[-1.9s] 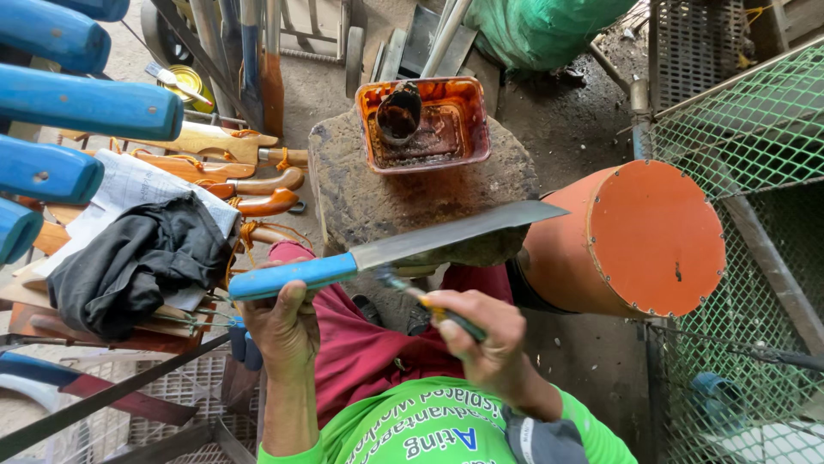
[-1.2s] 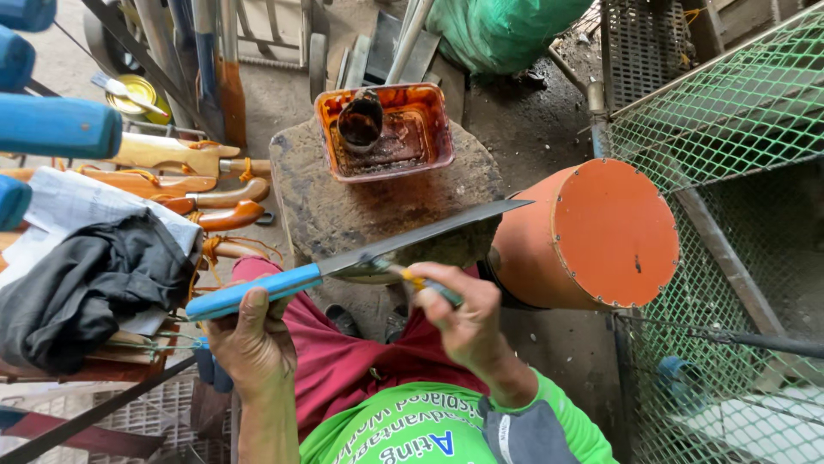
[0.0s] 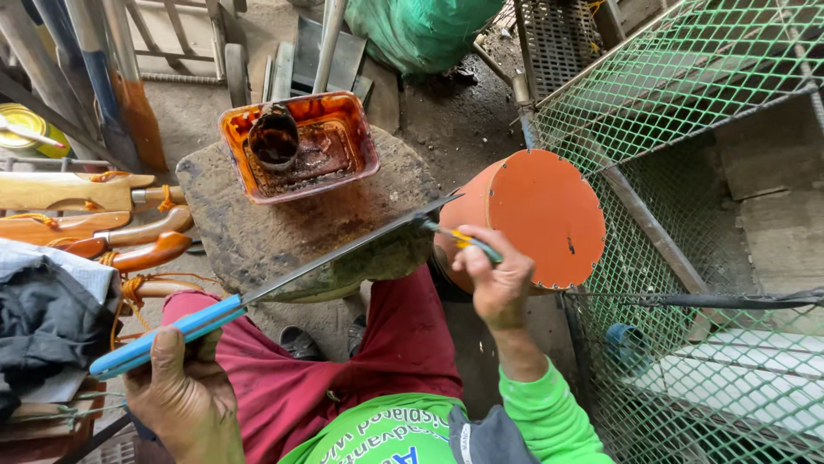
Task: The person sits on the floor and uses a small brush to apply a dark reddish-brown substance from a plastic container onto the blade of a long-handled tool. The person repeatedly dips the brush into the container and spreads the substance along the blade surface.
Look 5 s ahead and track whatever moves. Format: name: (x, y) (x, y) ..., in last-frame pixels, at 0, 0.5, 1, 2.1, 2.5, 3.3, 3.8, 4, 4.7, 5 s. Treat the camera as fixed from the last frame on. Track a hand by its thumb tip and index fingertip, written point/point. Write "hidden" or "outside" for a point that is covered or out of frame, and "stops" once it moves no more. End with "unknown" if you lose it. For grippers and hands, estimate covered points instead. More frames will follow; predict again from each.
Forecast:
green and yellow toothbrush: (461, 238) (485, 221) (505, 210) (302, 317) (371, 271) (476, 220) (483, 215) (481, 223) (425, 257) (304, 325)
right hand: (472, 245)/(463, 231) (499, 228)/(492, 215) (515, 219)/(509, 205) (315, 332)/(302, 310) (384, 283)/(374, 263) (494, 229)/(486, 216) (498, 226)/(491, 214) (494, 231)/(488, 217) (430, 267)/(423, 250) (318, 337)/(306, 316)

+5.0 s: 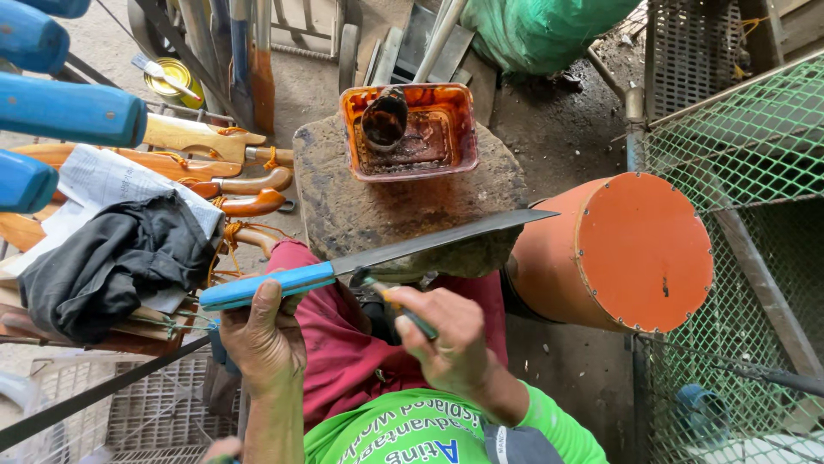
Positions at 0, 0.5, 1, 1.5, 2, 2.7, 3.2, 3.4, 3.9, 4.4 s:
pointed machete with blue handle: (380, 254) (379, 256) (373, 256) (362, 258) (356, 262) (356, 261) (375, 256) (381, 255) stops
green and yellow toothbrush: (390, 299) (391, 293) (507, 271) (561, 243) (604, 235) (543, 257) (523, 264) (474, 278) (387, 298) (594, 271)
left hand: (269, 286)/(254, 279) (269, 287)/(255, 280) (272, 282)/(260, 277) (269, 285)/(263, 287) (265, 290)/(264, 297) (267, 290)/(267, 294) (272, 284)/(258, 280) (272, 285)/(256, 279) (273, 287)/(253, 282) (282, 281)/(258, 269)
right hand: (399, 314)/(393, 291) (405, 306)/(397, 286) (520, 286)/(512, 266) (576, 252)/(568, 237) (621, 246)/(614, 230) (551, 272)/(547, 253) (532, 274)/(531, 255) (479, 289)/(479, 268) (402, 312)/(394, 289) (616, 287)/(606, 270)

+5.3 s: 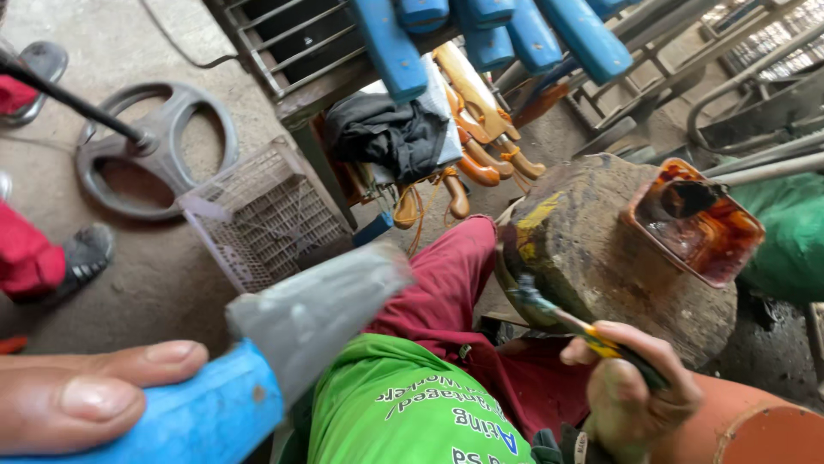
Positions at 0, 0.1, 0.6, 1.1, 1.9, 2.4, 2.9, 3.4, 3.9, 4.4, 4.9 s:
pointed machete with blue handle: (290, 329) (254, 316) (284, 257) (310, 266) (330, 263) (348, 248) stops
green and yellow toothbrush: (592, 335) (541, 322) (449, 278) (429, 268) (404, 267) (431, 280) (542, 297) (536, 264) (535, 321) (693, 452) outside
square-tipped machete with blue handle: (384, 39) (384, 39) (384, 39) (384, 39) (384, 39) (384, 39) outside outside outside (511, 89) (578, 344)
left hand: (323, 359)/(253, 265) (285, 350)/(203, 261) (318, 288)/(309, 249) (350, 283)/(343, 260) (372, 270)/(366, 248) (369, 270)/(365, 258) (387, 102)/(428, 108) (373, 36)/(402, 55) (399, 124)/(402, 131) (449, 303)/(451, 279) (442, 344)/(467, 325)
right hand: (623, 361)/(607, 330) (566, 339)/(556, 311) (464, 291)/(453, 269) (442, 278)/(433, 260) (420, 281)/(406, 262) (454, 308)/(443, 273) (571, 319)/(567, 295) (562, 325)/(577, 276) (556, 374)/(564, 333) outside outside

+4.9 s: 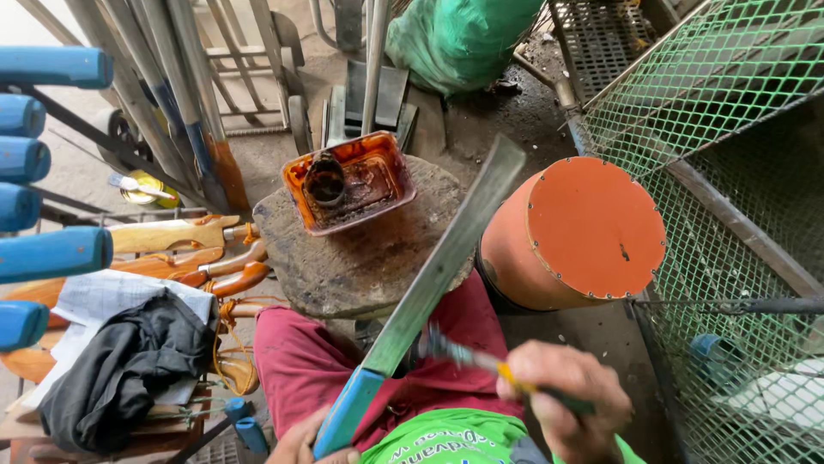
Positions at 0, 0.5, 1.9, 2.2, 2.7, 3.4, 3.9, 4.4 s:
green and yellow toothbrush: (509, 374) (351, 190) (320, 197) (322, 200) (372, 314) (365, 337) (388, 319) (366, 323)
square-tipped machete with blue handle: (418, 303) (369, 301) (354, 277) (348, 282) (355, 297) stops
left hand: (350, 454)/(352, 407) (301, 415)/(305, 402) (225, 352)/(241, 349) (219, 356)/(233, 340) (219, 350)/(243, 349) (220, 344)/(241, 350) (217, 340)/(234, 343) (216, 340)/(236, 342)
right hand: (539, 394)/(523, 369) (352, 191)/(348, 181) (328, 211)/(315, 190) (334, 209)/(322, 190) (387, 327)/(378, 310) (371, 346)/(364, 328) (398, 329)/(392, 311) (381, 334)/(375, 320)

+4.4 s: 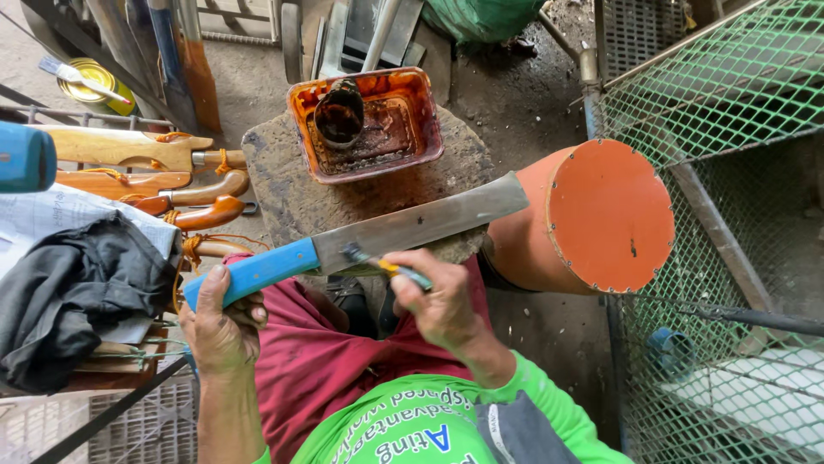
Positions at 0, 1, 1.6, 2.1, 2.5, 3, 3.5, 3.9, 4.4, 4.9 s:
green and yellow toothbrush: (388, 267) (357, 249) (397, 260) (379, 268) (443, 235) (374, 240) (512, 211) (431, 242) (491, 226) (529, 216)
square-tipped machete with blue handle: (360, 241) (359, 242) (357, 242) (359, 244) (360, 245) (358, 242) (358, 247) (355, 249) (349, 250) (347, 251)
left hand: (216, 269)/(237, 274) (218, 271)/(240, 279) (219, 269)/(238, 277) (220, 270)/(239, 278) (221, 271)/(241, 277) (216, 271)/(235, 276) (218, 277)/(238, 284) (217, 281)/(241, 292) (218, 284)/(238, 299) (218, 285)/(239, 299)
right hand: (404, 280)/(396, 264) (367, 260)/(356, 244) (410, 265)/(398, 252) (391, 272)/(376, 262) (453, 237)/(441, 227) (383, 249)/(368, 237) (518, 217)/(509, 204) (443, 256)/(438, 237) (505, 234)/(504, 218) (526, 226)/(528, 202)

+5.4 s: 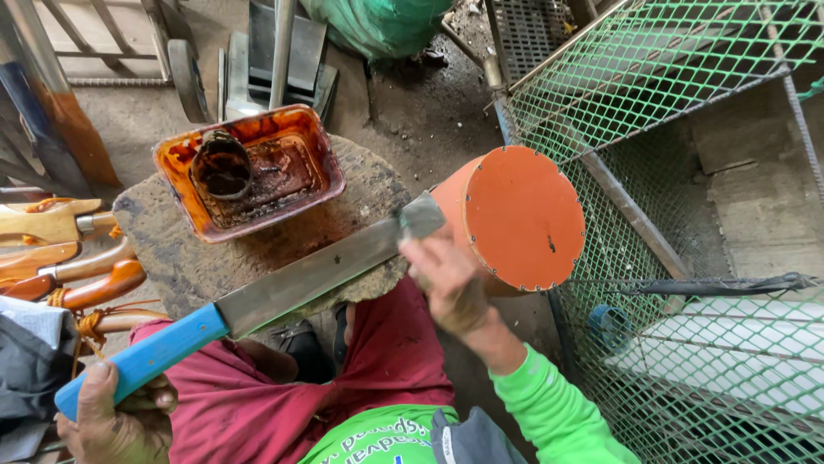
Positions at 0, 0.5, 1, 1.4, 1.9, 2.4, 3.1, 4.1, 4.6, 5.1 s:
green and yellow toothbrush: (411, 245) (404, 262) (414, 265) (450, 237) (447, 245) (439, 242) (403, 270) (408, 267) (367, 306) (337, 323)
left hand: (98, 373)/(134, 380) (99, 367)/(132, 378) (97, 367)/(131, 377) (93, 367)/(128, 377) (93, 364)/(127, 373) (91, 369)/(128, 364) (85, 363)/(124, 360) (85, 365)/(122, 364) (88, 362)/(121, 365) (81, 365)/(111, 357)
right hand: (416, 260)/(407, 238) (406, 285)/(401, 262) (425, 279)/(419, 257) (447, 255)/(445, 232) (442, 264)/(438, 242) (445, 252)/(442, 227) (399, 284)/(395, 259) (400, 282)/(396, 258) (364, 326)/(357, 303) (341, 340)/(328, 318)

